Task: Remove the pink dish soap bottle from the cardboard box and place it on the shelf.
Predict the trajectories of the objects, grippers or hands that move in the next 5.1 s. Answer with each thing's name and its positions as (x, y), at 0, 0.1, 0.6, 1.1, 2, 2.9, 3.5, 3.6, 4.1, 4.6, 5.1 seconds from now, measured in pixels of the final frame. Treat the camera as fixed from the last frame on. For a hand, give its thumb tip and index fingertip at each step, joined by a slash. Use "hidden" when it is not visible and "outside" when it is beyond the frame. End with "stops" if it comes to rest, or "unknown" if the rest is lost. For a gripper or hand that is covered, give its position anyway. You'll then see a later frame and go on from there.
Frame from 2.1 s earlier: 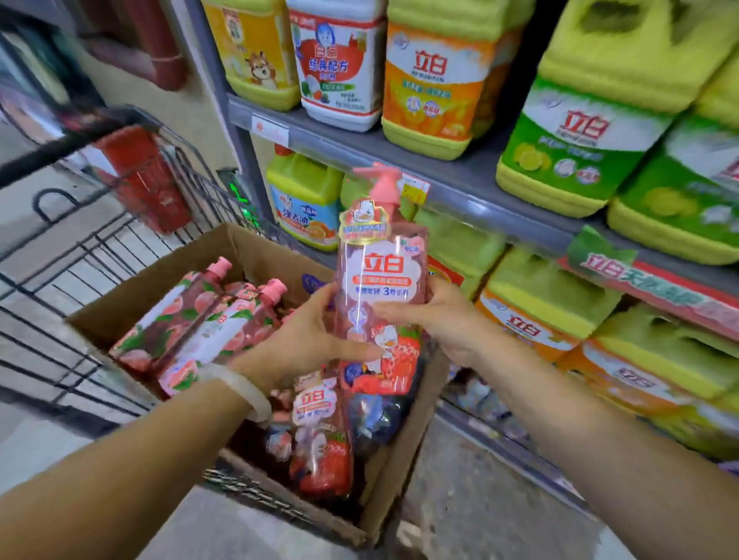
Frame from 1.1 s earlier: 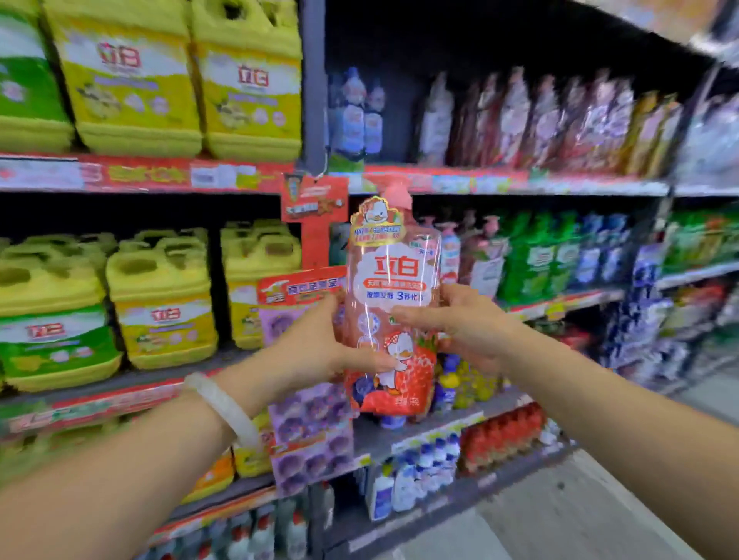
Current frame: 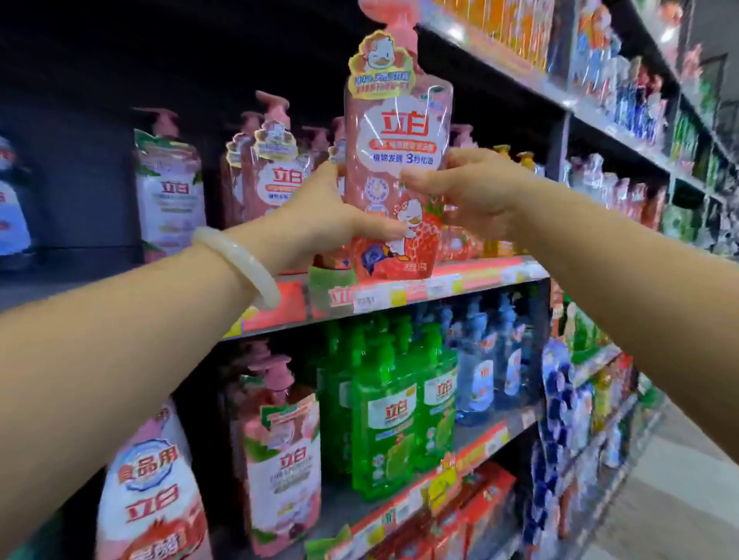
pink strawberry dish soap pump bottle: (396, 156) (396, 158) (390, 192) (401, 196) (406, 196) hidden hidden hidden hidden hidden hidden
left hand: (407, 235)/(370, 181) (400, 223)/(365, 175) (386, 241)/(347, 206) (404, 246)/(351, 209) (378, 248)/(347, 218) unknown
right hand: (395, 179)/(394, 168) (390, 173)/(390, 162) (376, 206)/(370, 195) (374, 214)/(373, 199) (390, 234)/(398, 230) unknown

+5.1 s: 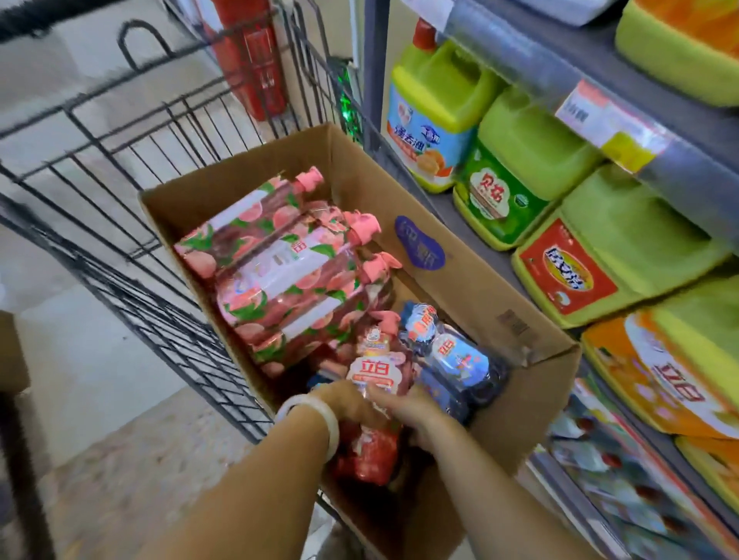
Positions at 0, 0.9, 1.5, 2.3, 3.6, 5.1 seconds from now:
pink strawberry dish soap pump bottle: (374, 398) (600, 308) hidden hidden hidden hidden
left hand: (393, 432)/(373, 405) (647, 444)/(539, 322) unknown
right hand: (361, 390)/(378, 383) (578, 330)/(595, 258) unknown

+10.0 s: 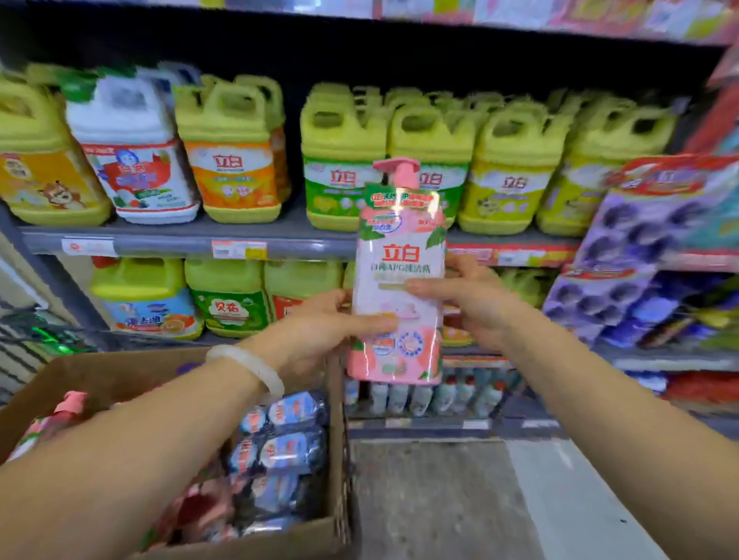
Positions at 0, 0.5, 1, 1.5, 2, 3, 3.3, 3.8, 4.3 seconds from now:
pink peach dish soap bottle with white label: (397, 281) outside outside outside outside outside outside outside outside
left hand: (389, 333)/(391, 317) outside outside outside outside outside outside outside outside
right hand: (405, 291)/(412, 263) outside outside outside outside outside outside outside outside

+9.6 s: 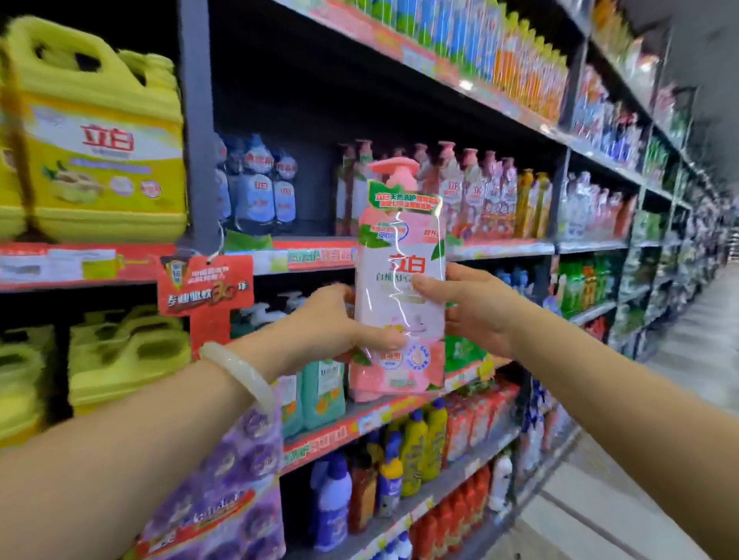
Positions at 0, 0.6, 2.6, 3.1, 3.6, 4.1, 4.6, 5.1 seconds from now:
pink peach dish soap bottle with white label: (400, 286) (399, 176) (343, 188) (345, 189) (349, 188) (371, 185) (371, 185) hidden
left hand: (404, 342)/(392, 315) (386, 203)/(378, 196) (324, 220)/(307, 219) (320, 220)/(302, 206) (318, 222)/(303, 210) (336, 214)/(317, 198) (313, 229)/(290, 201) outside
right hand: (412, 280)/(401, 276) (385, 171)/(382, 172) unknown

